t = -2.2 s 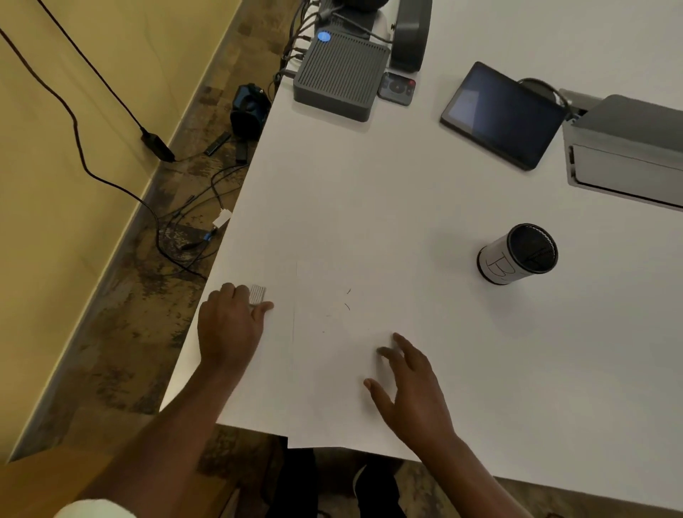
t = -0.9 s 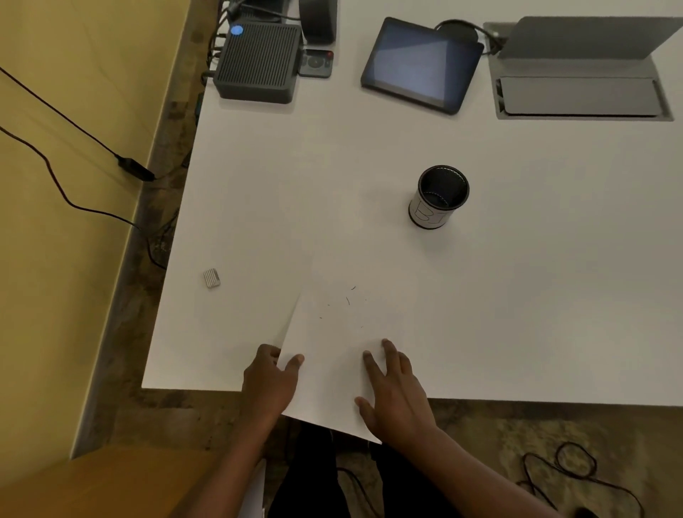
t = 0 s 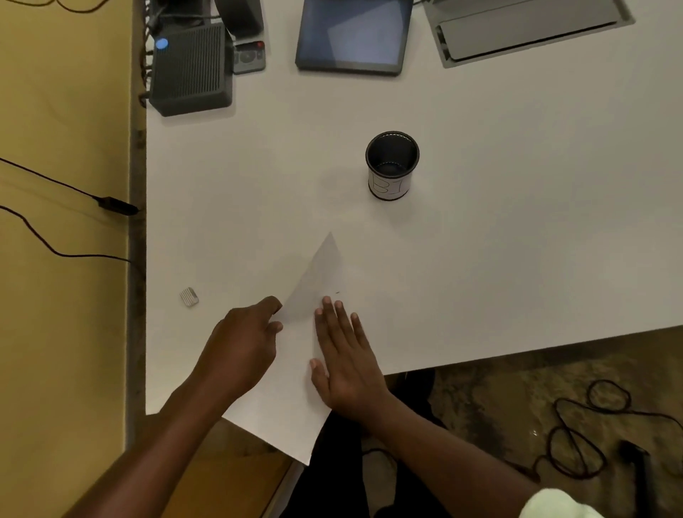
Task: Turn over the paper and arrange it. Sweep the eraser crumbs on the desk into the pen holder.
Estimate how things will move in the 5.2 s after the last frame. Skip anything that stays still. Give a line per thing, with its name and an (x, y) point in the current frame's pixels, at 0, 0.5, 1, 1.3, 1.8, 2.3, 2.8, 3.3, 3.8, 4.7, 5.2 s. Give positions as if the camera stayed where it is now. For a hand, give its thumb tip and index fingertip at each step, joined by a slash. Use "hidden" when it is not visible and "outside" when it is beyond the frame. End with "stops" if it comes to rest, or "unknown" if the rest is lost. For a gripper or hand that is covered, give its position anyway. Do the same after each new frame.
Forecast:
white sheet of paper: (302, 347) (298, 347) (288, 347) (269, 336) (170, 304) (213, 297) (262, 305) (270, 300) stops
black pen holder with white label: (392, 164) (392, 164) (392, 164) (392, 164) (392, 164) (392, 164) (392, 164) (392, 164) (390, 165) (336, 286) (360, 436)
dark eraser crumbs: (337, 293) hidden hidden hidden (375, 322) stops
left hand: (274, 319)/(279, 313) (262, 313)/(269, 308) (253, 312)/(259, 305) (222, 307)/(228, 302) (117, 303)/(118, 301) (164, 298)/(158, 289) (222, 310)/(209, 297) (230, 312)/(211, 305) (282, 312)/(252, 291) (367, 320)/(319, 271) (393, 473)/(348, 410)
right hand: (316, 356)/(328, 308) (334, 352)/(358, 307) (324, 348)/(345, 301) (321, 343)/(348, 302) (253, 314)/(262, 277) (295, 334)/(322, 297) (312, 368)/(321, 325) (355, 307)/(355, 269) (400, 183)/(411, 161) (365, 313)/(353, 283) (396, 356)/(412, 298)

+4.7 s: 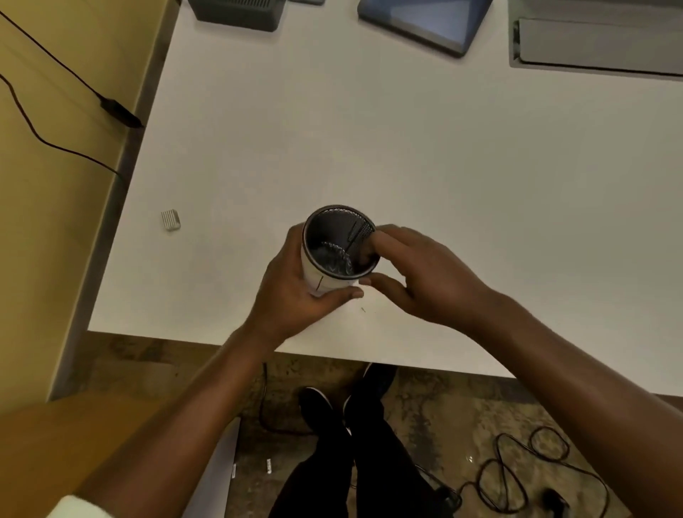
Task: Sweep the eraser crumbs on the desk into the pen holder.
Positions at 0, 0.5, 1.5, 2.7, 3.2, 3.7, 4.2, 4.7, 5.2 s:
black pen holder with white label: (337, 250) (315, 414) (324, 387) (327, 383) (323, 383) (320, 383) (312, 386) (310, 412) (312, 371)
left hand: (361, 294)/(324, 229) (342, 462)/(310, 384) (345, 416)/(316, 366) (347, 408)/(315, 361) (345, 410)/(312, 361) (342, 405)/(312, 362) (339, 406)/(312, 363) (333, 427)/(311, 379) (343, 399)/(309, 332)
right hand: (362, 286)/(358, 250) (374, 344)/(408, 290) (373, 332)/(377, 299) (365, 356)/(371, 320) (343, 318)/(342, 286) (344, 374)/(349, 334) (330, 390)/(330, 350) (289, 387)/(302, 391) (350, 398)/(337, 376)

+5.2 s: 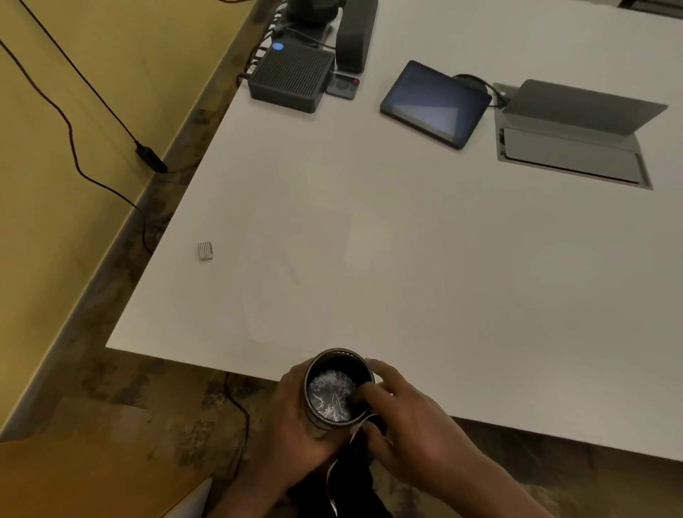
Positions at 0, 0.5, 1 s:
black pen holder with white label: (337, 392) (445, 215) (465, 209)
left hand: (365, 422)/(336, 355) (335, 323)/(291, 291) (343, 322)/(307, 304)
right hand: (373, 419)/(360, 399) (447, 236)/(455, 232) (463, 227)/(476, 221)

